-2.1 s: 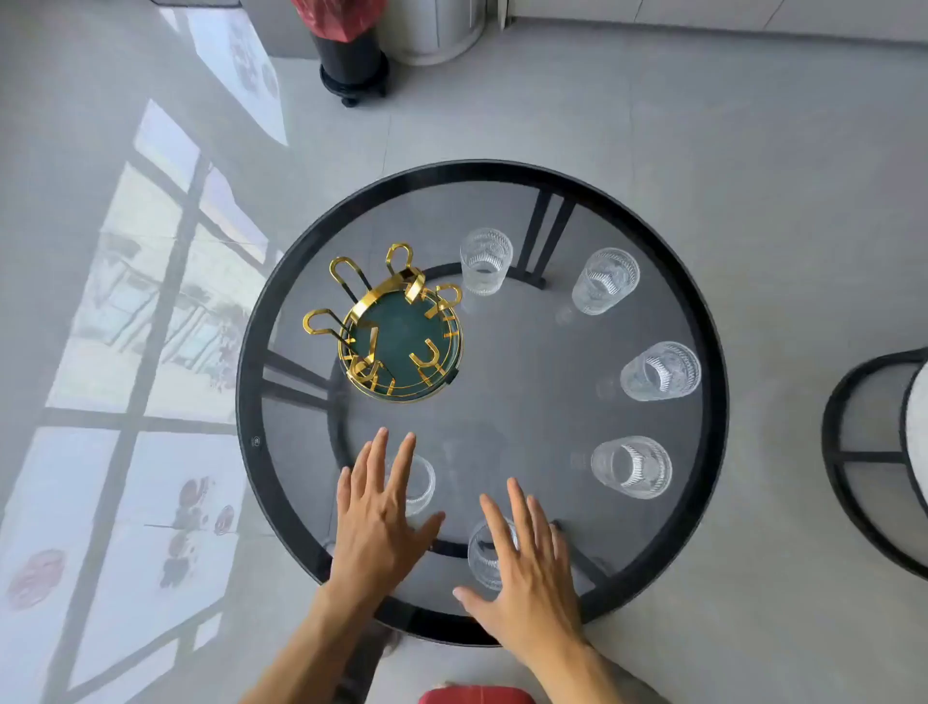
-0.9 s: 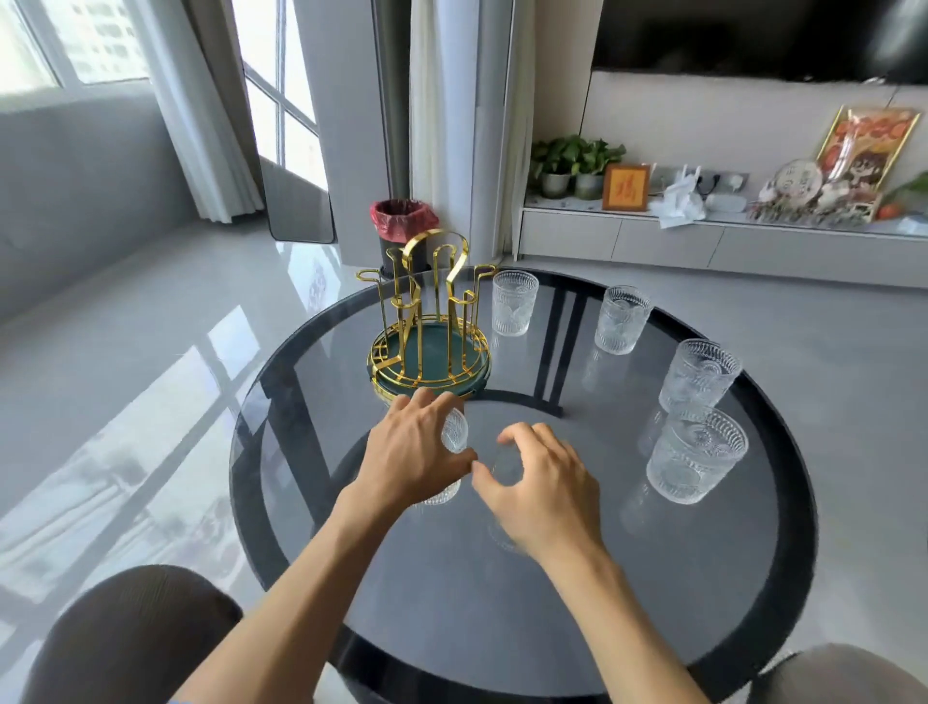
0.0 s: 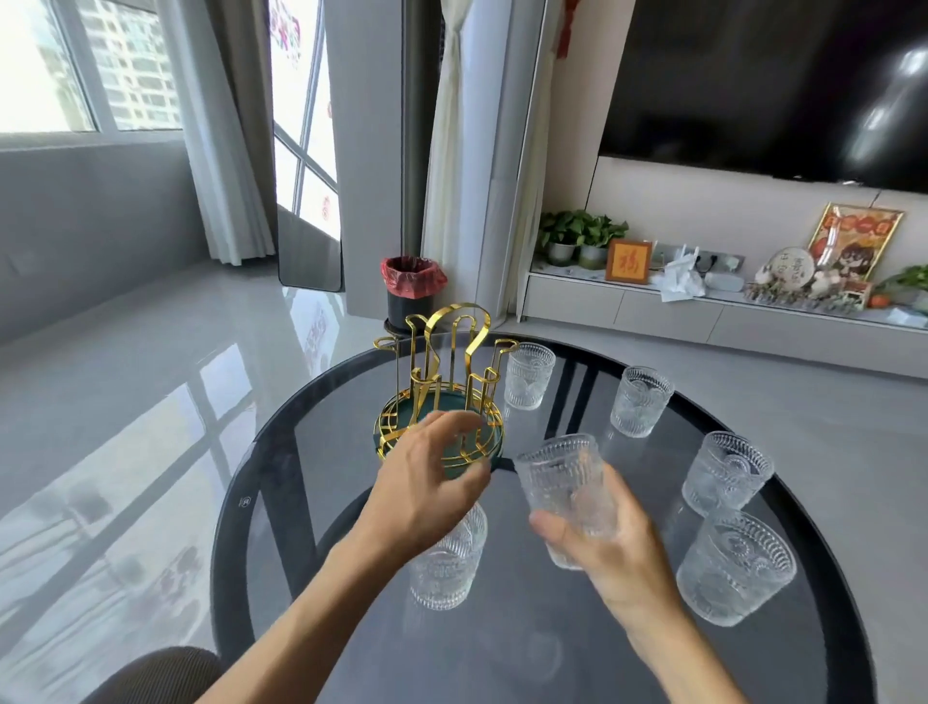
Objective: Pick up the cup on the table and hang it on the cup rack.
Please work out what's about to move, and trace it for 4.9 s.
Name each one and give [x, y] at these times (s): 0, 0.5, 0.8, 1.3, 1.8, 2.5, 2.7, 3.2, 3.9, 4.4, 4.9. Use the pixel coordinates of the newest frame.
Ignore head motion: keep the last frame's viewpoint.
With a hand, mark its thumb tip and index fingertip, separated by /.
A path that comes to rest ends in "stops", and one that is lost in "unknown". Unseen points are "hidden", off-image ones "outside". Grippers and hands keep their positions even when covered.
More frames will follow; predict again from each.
clear ribbed glass cup: [568, 498] [528, 367] [492, 387] [485, 414] stops
clear ribbed glass cup: [448, 556] [448, 556] [448, 556] [448, 556] [448, 556] [573, 366] [570, 322] [517, 352] [514, 366] stops
clear ribbed glass cup: [734, 568] [734, 568] [734, 568] [734, 568] [734, 568] [734, 568] [734, 568] [734, 568] [734, 568] [737, 559] [662, 458]
left hand: [487, 453]/[485, 414] [455, 326]/[464, 298] [442, 328]/[467, 300] [444, 337]/[467, 298] [490, 354]/[468, 298] [481, 331]/[467, 295] [488, 330]/[475, 297] [480, 332]/[473, 299] [583, 448]/[573, 377] [807, 612]/[711, 490] [702, 480]/[653, 421]
right hand: [531, 524]/[571, 450] [506, 378]/[548, 325] [467, 391]/[499, 355] [468, 408]/[481, 383] [432, 605]/[487, 490] [556, 398]/[601, 362] [562, 321]/[611, 306] [500, 353]/[520, 324] [713, 446]/[715, 423] [823, 493]/[824, 482] [701, 458]/[664, 459]

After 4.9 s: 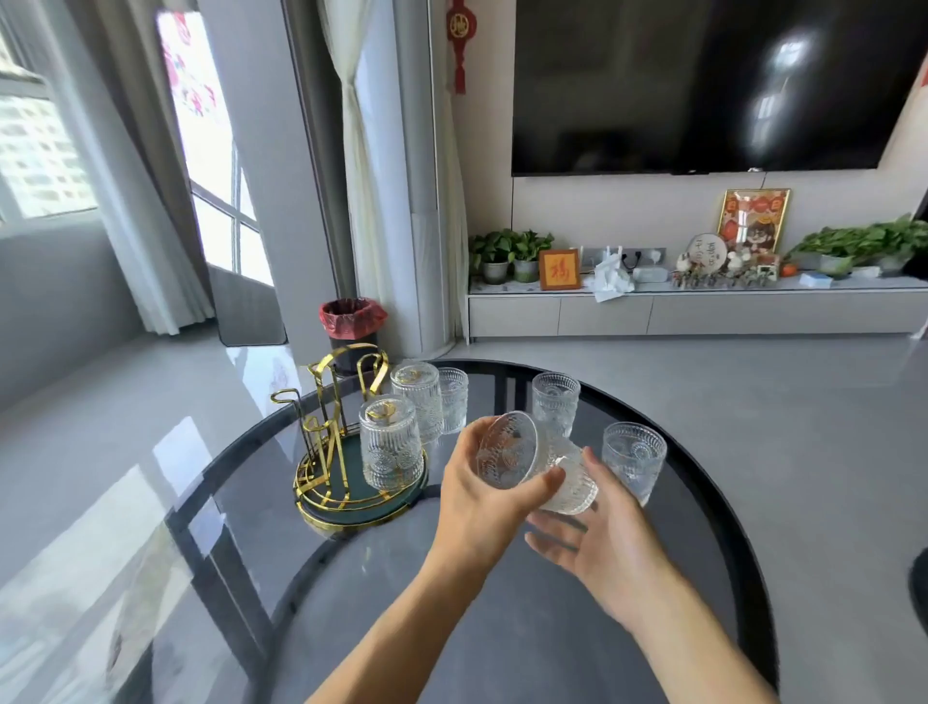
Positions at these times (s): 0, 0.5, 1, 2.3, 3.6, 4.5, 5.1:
clear ribbed glass cup: [534, 462] [459, 344] [371, 312] [376, 382] stops
clear ribbed glass cup: [632, 462] [632, 462] [632, 462] [632, 462] [632, 462] [413, 390] [260, 316]
left hand: [561, 478]/[517, 428] [347, 370]/[342, 340] [345, 376]/[342, 340] [338, 372]/[339, 340] [661, 468]/[625, 403] [413, 408]/[376, 350] [286, 326]/[246, 312]
right hand: [571, 455]/[550, 461] [469, 315]/[476, 321] [358, 304]/[376, 276] [375, 349]/[378, 349] [671, 554]/[648, 562] [431, 355]/[428, 362] [353, 361]/[337, 339]

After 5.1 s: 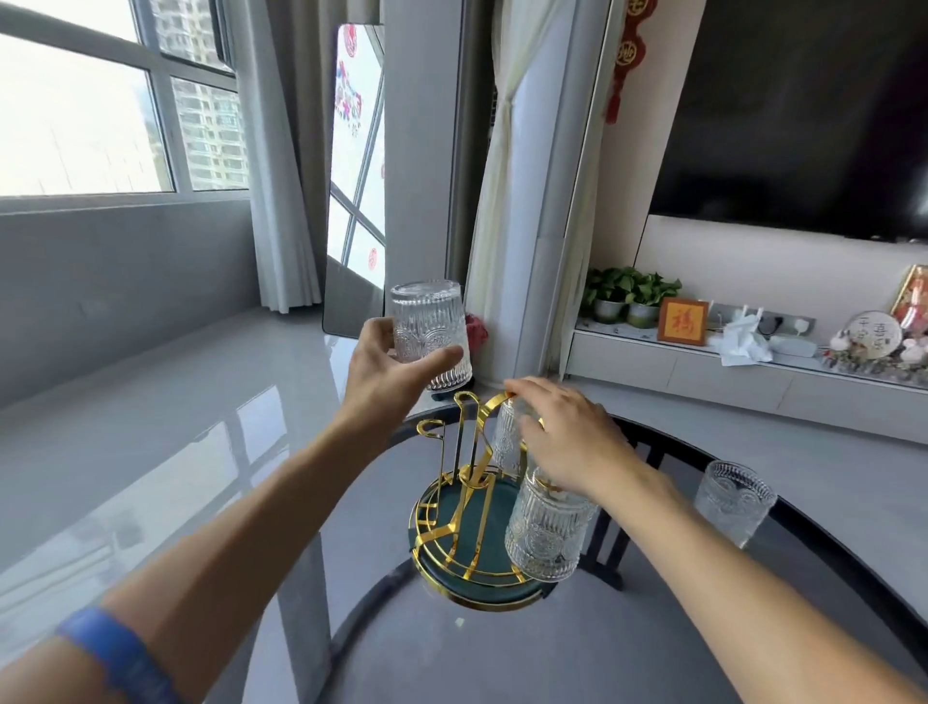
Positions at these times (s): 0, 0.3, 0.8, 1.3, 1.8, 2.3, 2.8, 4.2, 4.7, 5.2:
clear ribbed glass cup: [431, 334] [453, 366] [460, 400] [465, 417] stops
clear ribbed glass cup: [604, 464] [604, 464] [604, 464] [604, 464] [604, 464] [604, 464] [607, 456] [457, 419] [430, 417] [421, 459]
left hand: [463, 354]/[415, 326] [480, 393]/[440, 350] [467, 433]/[451, 388] [453, 431]/[444, 401] [621, 431]/[623, 362] [700, 577]/[694, 491] [658, 503]/[647, 502] [507, 457]/[444, 391] [464, 443]/[418, 390] [454, 480]/[416, 436]
right hand: [526, 409]/[506, 375] [545, 423]/[507, 371] [546, 422]/[506, 371] [541, 425]/[505, 374] [639, 503]/[642, 448] [741, 617]/[757, 558] [741, 623]/[748, 563] [576, 399]/[550, 372] [558, 423]/[508, 378] [557, 430]/[509, 376]

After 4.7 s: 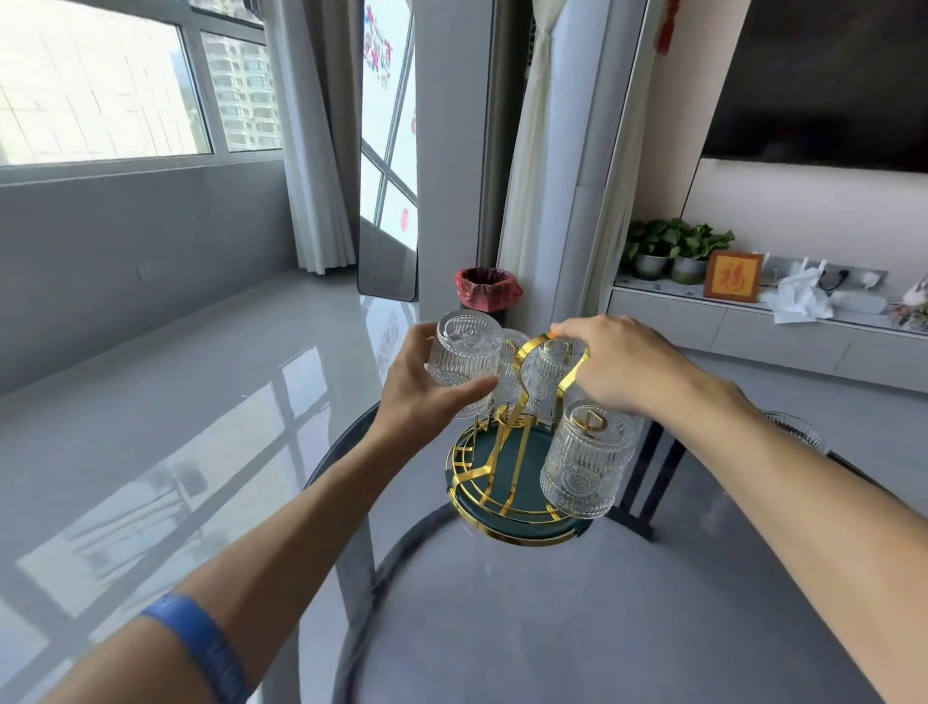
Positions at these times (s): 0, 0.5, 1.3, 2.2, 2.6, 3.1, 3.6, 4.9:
clear ribbed glass cup: [465, 360] [456, 401] stops
clear ribbed glass cup: [795, 433] [795, 433] [795, 433] [849, 474] [704, 448] [523, 410] [491, 458] [509, 459]
left hand: [499, 383]/[453, 333] [489, 420]/[452, 378] [820, 480]/[786, 377] [889, 496]/[814, 418] [728, 511]/[668, 388] [442, 429]/[416, 384] [438, 423]/[403, 383] [535, 497]/[516, 421]
right hand: [596, 363]/[544, 320] [594, 371]/[545, 318] [812, 585]/[789, 545] [844, 506]/[790, 510] [746, 417]/[698, 421] [495, 406]/[533, 351] [469, 438]/[509, 418] [557, 438]/[594, 382]

